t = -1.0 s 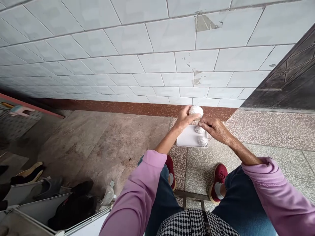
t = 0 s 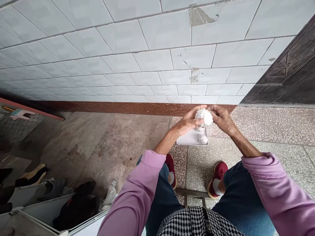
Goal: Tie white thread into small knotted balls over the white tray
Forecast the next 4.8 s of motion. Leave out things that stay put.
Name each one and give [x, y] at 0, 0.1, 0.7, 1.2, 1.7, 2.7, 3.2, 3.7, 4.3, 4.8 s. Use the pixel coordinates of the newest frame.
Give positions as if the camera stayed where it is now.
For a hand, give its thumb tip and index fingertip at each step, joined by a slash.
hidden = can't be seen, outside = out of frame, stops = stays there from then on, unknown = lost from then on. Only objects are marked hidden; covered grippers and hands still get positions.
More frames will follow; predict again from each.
large white thread ball: [204, 117] [203, 115] [194, 112] [200, 119] [201, 120] [202, 115] [194, 110] [203, 119] [189, 105] [197, 117]
small white thread ball: [203, 140] [203, 140] [203, 140] [203, 140] [203, 140] [203, 140] [203, 140] [203, 136] [200, 137] [196, 138]
left hand: [204, 122]/[207, 109] [203, 118]/[206, 111] [198, 113]/[194, 106] [204, 116]/[205, 117] [203, 124]/[205, 116] [199, 115]/[200, 111] [197, 114]/[191, 106] [205, 120]/[204, 114] [189, 106]/[188, 103] [196, 119]/[198, 113]
right hand: [206, 110]/[209, 116] [205, 111]/[210, 118] [198, 121]/[201, 128] [206, 110]/[210, 117] [206, 109]/[211, 117] [206, 107]/[210, 116] [197, 119]/[202, 126] [205, 108]/[215, 115] [194, 114]/[198, 120] [204, 105]/[205, 113]

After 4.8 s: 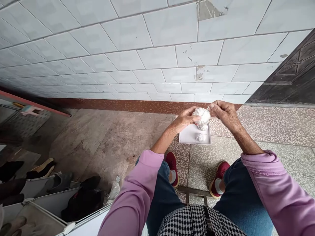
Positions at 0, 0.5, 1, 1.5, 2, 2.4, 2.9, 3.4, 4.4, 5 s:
large white thread ball: [201, 116] [208, 113] [197, 108] [202, 117] [206, 119] [197, 107] [202, 116] [198, 108] [202, 104] [208, 113]
left hand: [201, 118]/[202, 112] [208, 115]/[208, 108] [202, 115]/[195, 103] [205, 120]/[206, 111] [207, 120]/[209, 114] [196, 109]/[193, 102] [205, 117]/[205, 112] [196, 109]/[196, 104] [201, 103]/[200, 100] [209, 111]/[211, 109]
right hand: [210, 104]/[210, 113] [211, 104]/[216, 113] [199, 118]/[201, 125] [206, 109]/[211, 117] [208, 106]/[213, 115] [199, 114]/[205, 120] [208, 107]/[215, 115] [202, 110]/[205, 117] [206, 105]/[211, 114] [217, 100]/[219, 110]

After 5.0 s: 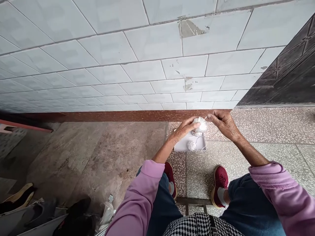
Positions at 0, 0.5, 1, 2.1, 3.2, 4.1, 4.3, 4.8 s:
large white thread ball: [200, 125] [193, 119] [194, 124] [189, 114] [196, 120] [200, 128] [194, 121] [194, 124]
left hand: [200, 124]/[203, 120] [193, 122]/[193, 115] [198, 127]/[198, 121] [190, 115]/[189, 111] [196, 121]/[195, 115] [199, 127]/[201, 126] [194, 122]/[192, 116] [198, 129]/[195, 120]
right hand: [207, 114]/[210, 122] [197, 121]/[201, 128] [199, 122]/[202, 129] [191, 130]/[186, 131] [198, 124]/[200, 130] [201, 119]/[207, 127] [197, 124]/[201, 130] [201, 120]/[202, 127]

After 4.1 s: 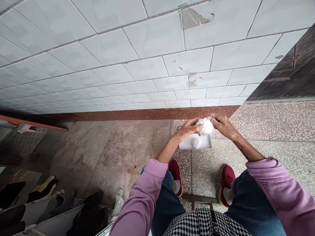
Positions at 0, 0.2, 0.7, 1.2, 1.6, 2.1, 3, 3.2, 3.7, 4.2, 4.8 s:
large white thread ball: [205, 127] [198, 119] [199, 123] [204, 123] [193, 115] [205, 126] [195, 115] [200, 121] [205, 123] [195, 116] [203, 125]
small white thread ball: [197, 143] [197, 143] [197, 143] [197, 143] [197, 143] [197, 143] [197, 143] [197, 143] [197, 143] [197, 143] [186, 145]
left hand: [204, 126]/[206, 124] [199, 121]/[196, 114] [203, 127]/[200, 118] [203, 126]/[202, 116] [194, 117]/[188, 111] [206, 132]/[206, 119] [199, 120]/[195, 110] [204, 127]/[202, 115] [203, 127]/[202, 116] [201, 121]/[191, 113] [202, 129]/[203, 117]
right hand: [207, 117]/[213, 125] [202, 122]/[206, 129] [206, 119]/[208, 126] [207, 116]/[211, 122] [196, 131]/[197, 134] [209, 116]/[214, 122] [197, 127]/[199, 133] [206, 118]/[209, 125] [207, 114]/[212, 122] [199, 126]/[201, 132] [208, 115]/[214, 122]

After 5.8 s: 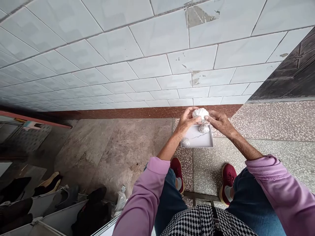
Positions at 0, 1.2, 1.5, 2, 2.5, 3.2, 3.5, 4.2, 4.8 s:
large white thread ball: [201, 115] [200, 113] [188, 108] [165, 104] [143, 108] [197, 112] [193, 112] [207, 116] [213, 126]
left hand: [202, 118]/[198, 110] [196, 114]/[199, 108] [188, 108]/[186, 104] [163, 101]/[161, 102] [141, 107]/[138, 105] [196, 113]/[196, 107] [197, 115]/[193, 108] [206, 117]/[207, 111] [214, 130]/[216, 120]
right hand: [204, 117]/[200, 115] [202, 118]/[205, 125] [200, 122]/[201, 129] [229, 114]/[236, 120] [287, 111]/[282, 119] [198, 117]/[197, 119] [196, 126]/[197, 132] [207, 121]/[211, 128] [219, 116]/[227, 123]

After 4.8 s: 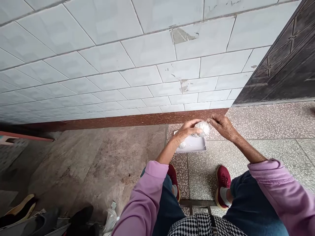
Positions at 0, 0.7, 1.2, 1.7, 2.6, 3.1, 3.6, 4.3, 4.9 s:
large white thread ball: [202, 128] [195, 122] [198, 124] [193, 119] [199, 128] [200, 126] [187, 120] [192, 119] [194, 124]
left hand: [203, 132]/[205, 123] [199, 126]/[196, 118] [196, 124]/[198, 117] [192, 119]/[190, 113] [201, 130]/[200, 122] [200, 127]/[200, 118] [193, 124]/[188, 116] [191, 121]/[191, 115] [198, 128]/[197, 119]
right hand: [207, 119]/[215, 125] [200, 126]/[202, 131] [201, 117]/[205, 124] [197, 126]/[199, 131] [198, 119]/[205, 123] [199, 117]/[204, 120] [193, 126]/[196, 132] [196, 123]/[199, 129] [197, 124]/[201, 131]

